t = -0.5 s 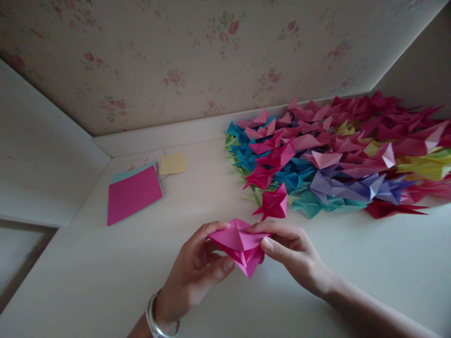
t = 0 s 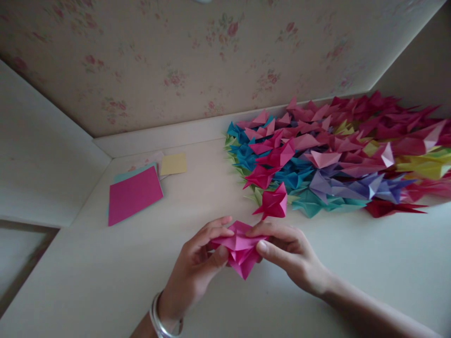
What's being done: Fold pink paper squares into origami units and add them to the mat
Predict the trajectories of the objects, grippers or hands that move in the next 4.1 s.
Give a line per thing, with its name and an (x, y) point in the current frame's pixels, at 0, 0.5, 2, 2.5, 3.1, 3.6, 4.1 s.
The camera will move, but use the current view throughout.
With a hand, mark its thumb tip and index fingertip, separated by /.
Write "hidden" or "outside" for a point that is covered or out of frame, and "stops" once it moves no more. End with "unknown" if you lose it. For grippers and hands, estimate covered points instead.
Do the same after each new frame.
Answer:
pink folded origami paper: (240, 247) (238, 253) (233, 238) (231, 236) (236, 240) (236, 243) (242, 255)
left hand: (228, 247)/(237, 237) (227, 250)/(235, 241) (230, 253)/(240, 239) (231, 251)/(243, 245) (227, 244)/(232, 238) (232, 245)/(236, 256) (241, 250)/(246, 233)
right hand: (254, 246)/(246, 243) (249, 247)/(241, 247) (247, 255)/(236, 237) (245, 248)/(235, 242) (249, 240)/(243, 244) (247, 239)/(241, 244) (244, 238)/(244, 247)

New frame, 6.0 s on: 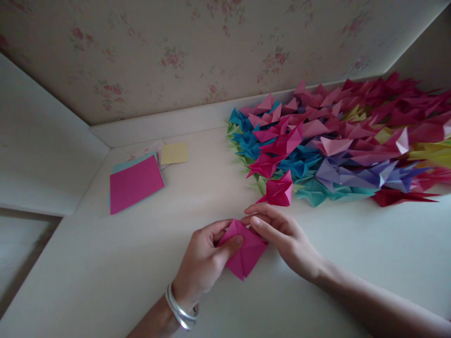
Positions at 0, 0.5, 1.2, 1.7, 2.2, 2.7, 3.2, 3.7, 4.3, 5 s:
pink folded origami paper: (242, 250) (233, 237) (230, 236) (233, 238) (236, 245) (238, 247) (238, 245) (239, 246) (241, 247) (244, 246)
left hand: (248, 236)/(251, 228) (234, 226)/(236, 223) (232, 224)/(233, 220) (232, 228)/(229, 211) (226, 221)/(227, 221) (230, 224)/(229, 222) (228, 223)/(228, 219) (229, 224)/(229, 220) stops
right hand: (250, 218)/(243, 215) (245, 232)/(246, 226) (244, 231)/(242, 235) (248, 226)/(243, 227) (250, 217)/(242, 222) (245, 225)/(251, 234) (250, 218)/(245, 216) (245, 222)/(241, 224) (242, 226)/(241, 218) (238, 232)/(236, 215)

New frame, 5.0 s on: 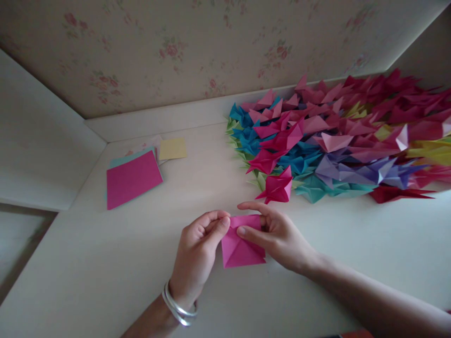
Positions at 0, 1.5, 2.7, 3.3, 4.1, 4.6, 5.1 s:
pink folded origami paper: (243, 241) (241, 229) (238, 213) (235, 203) (233, 216) (242, 222) (237, 227)
left hand: (231, 217)/(230, 216) (223, 213)/(223, 211) (216, 214)/(212, 217) (226, 215)/(222, 206) (232, 221)/(232, 228) (234, 233)/(237, 218) (240, 236)/(249, 226)
right hand: (237, 227)/(235, 210) (231, 238)/(238, 226) (231, 239)/(237, 231) (244, 209)/(254, 221) (243, 216)/(242, 225) (254, 224)/(249, 216) (253, 230)/(246, 225)

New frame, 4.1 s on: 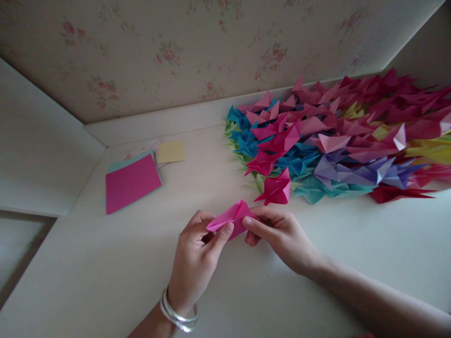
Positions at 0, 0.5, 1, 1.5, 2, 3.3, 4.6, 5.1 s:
pink folded origami paper: (231, 220) (240, 225) (235, 230) (229, 219) (235, 217) (238, 220) (240, 223) (236, 246)
left hand: (230, 224)/(231, 231) (233, 237)/(235, 222) (238, 240)/(247, 229) (235, 229)/(241, 236) (240, 233)/(243, 230) (230, 229)/(235, 206) (234, 227)/(237, 210) (236, 227)/(235, 220)
right hand: (241, 220)/(240, 229) (252, 227)/(246, 220) (251, 233)/(244, 228) (244, 232)/(240, 233) (250, 216)/(249, 225) (245, 218)/(238, 206) (242, 218)/(242, 212) (236, 236)/(234, 221)

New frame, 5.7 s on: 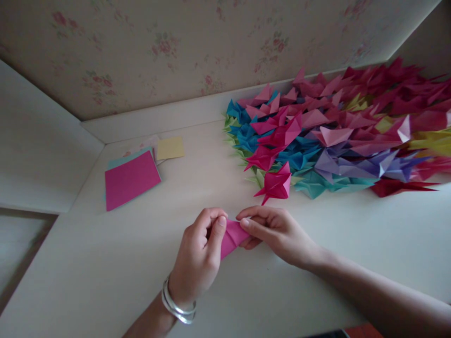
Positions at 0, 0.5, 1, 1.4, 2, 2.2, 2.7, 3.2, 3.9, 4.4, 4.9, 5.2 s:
pink folded origami paper: (232, 236) (230, 235) (235, 236) (236, 235) (235, 230) (232, 223) (230, 217) (229, 214) (242, 226) (247, 217) (244, 221) (244, 226)
left hand: (224, 218)/(228, 221) (220, 217)/(224, 216) (225, 220)/(231, 220) (223, 220)/(229, 219) (221, 217)/(226, 215) (219, 214)/(221, 212) (220, 212)/(222, 208) (217, 210)/(218, 204) (235, 224)/(244, 213) (242, 229)/(251, 212) (243, 231)/(249, 211) (240, 228)/(245, 214)
right hand: (238, 221)/(235, 223) (241, 217)/(235, 217) (237, 226)/(234, 212) (234, 234)/(233, 214) (229, 243)/(230, 211) (228, 238)/(228, 250) (227, 242)/(230, 259) (229, 247)/(231, 249) (240, 227)/(245, 243) (244, 219)/(244, 235) (244, 223)/(242, 234) (249, 227)/(245, 237)

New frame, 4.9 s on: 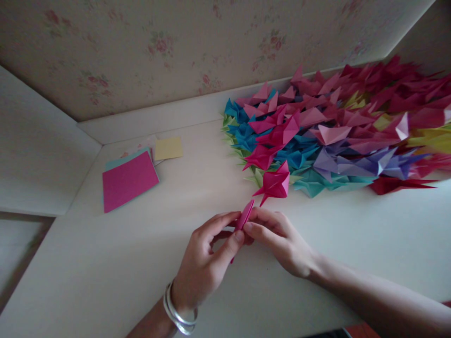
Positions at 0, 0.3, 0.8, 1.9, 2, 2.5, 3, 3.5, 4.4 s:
pink folded origami paper: (243, 222) (243, 226) (246, 223) (241, 232) (240, 238) (234, 239) (243, 221) (236, 225) (234, 223)
left hand: (242, 231)/(248, 211) (238, 228)/(244, 214) (241, 239)/(245, 212) (227, 227)/(233, 217) (229, 221)/(231, 217) (228, 218)/(221, 211) (242, 244)/(244, 217) (225, 225)/(232, 221) (222, 219)/(226, 209)
right hand: (243, 223)/(241, 234) (248, 227)/(244, 237) (248, 225)/(245, 226) (257, 225)/(231, 222) (255, 229)/(228, 227) (243, 237)/(231, 232) (251, 221)/(243, 214) (247, 236)/(241, 237) (243, 223)/(244, 222)

